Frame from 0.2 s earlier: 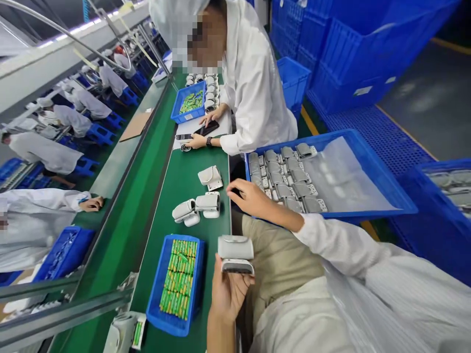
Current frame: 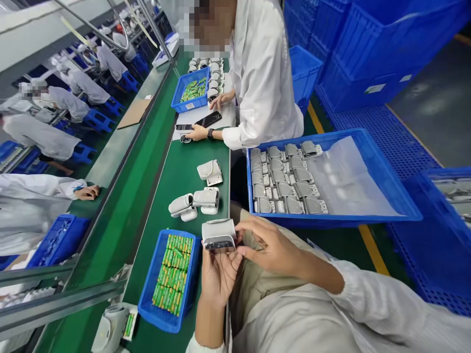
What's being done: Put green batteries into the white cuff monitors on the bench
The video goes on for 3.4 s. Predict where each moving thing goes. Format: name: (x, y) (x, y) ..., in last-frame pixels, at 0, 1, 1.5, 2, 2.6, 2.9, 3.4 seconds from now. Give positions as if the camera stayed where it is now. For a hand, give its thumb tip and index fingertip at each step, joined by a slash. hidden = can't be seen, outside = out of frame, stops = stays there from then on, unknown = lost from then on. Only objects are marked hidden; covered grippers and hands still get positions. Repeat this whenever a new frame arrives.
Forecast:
white cuff monitor: (219, 235) (223, 234) (200, 223) hidden hidden hidden hidden
white foam liner sheet: (350, 180) (350, 180) (342, 171) (337, 170) (317, 167) (312, 172) (312, 172)
left hand: (212, 238)/(227, 228) (207, 246)/(214, 220) unknown
right hand: (237, 243)/(235, 232) (241, 227)/(219, 221) (340, 171)/(353, 164) (341, 175)/(339, 175) (322, 170)/(314, 166) (332, 165)/(330, 166) (311, 173)/(319, 174)

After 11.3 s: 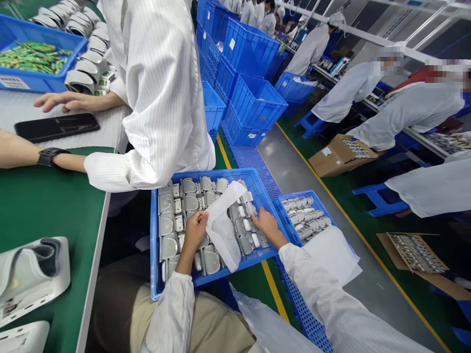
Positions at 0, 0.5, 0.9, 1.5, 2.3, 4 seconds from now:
right hand: (251, 215)/(258, 212) (251, 226)/(258, 221) (248, 226)/(255, 221) (262, 239)/(261, 231) (255, 236)/(260, 229) (261, 241)/(266, 227)

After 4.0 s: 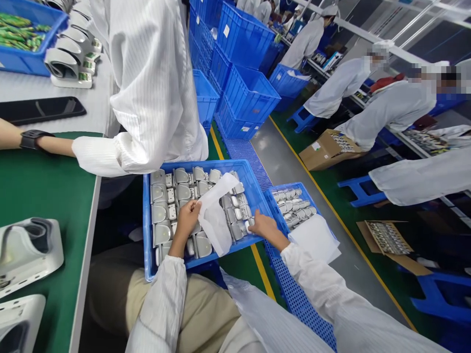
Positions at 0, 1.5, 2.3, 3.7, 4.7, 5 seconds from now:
right hand: (250, 228)/(255, 215) (248, 228)/(255, 226) (241, 213)/(247, 211) (240, 203)/(246, 203) (225, 203)/(228, 200) (227, 205)/(228, 199)

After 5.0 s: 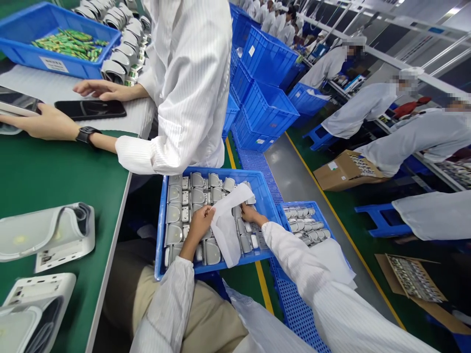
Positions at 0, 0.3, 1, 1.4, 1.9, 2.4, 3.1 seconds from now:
white foam liner sheet: (227, 222) (228, 222) (242, 227) (254, 222) (252, 214) (249, 218) (250, 219)
left hand: (215, 208)/(215, 211) (215, 208)/(215, 212) (236, 213)/(235, 211) (274, 268)/(269, 246) (260, 277)/(270, 258) (258, 271)/(267, 256) (256, 268)/(258, 258)
right hand: (238, 213)/(240, 208) (241, 213)/(240, 208) (248, 221)/(245, 220) (287, 210)/(281, 208) (250, 217)/(244, 208) (254, 202)/(254, 197) (249, 202)/(249, 191)

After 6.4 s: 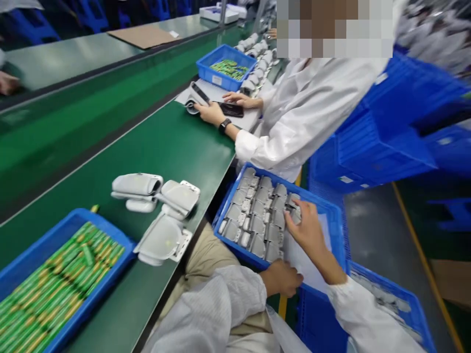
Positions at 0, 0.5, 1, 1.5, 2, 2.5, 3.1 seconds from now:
white cuff monitor: (179, 197) (172, 191) (307, 224) (292, 225) (288, 223) (290, 223) (293, 223)
right hand: (283, 211)/(288, 199) (158, 207)/(172, 179) (304, 221)/(317, 224) (286, 223)/(299, 228) (285, 210)/(296, 212) (284, 218)/(296, 221) (289, 218)/(303, 223)

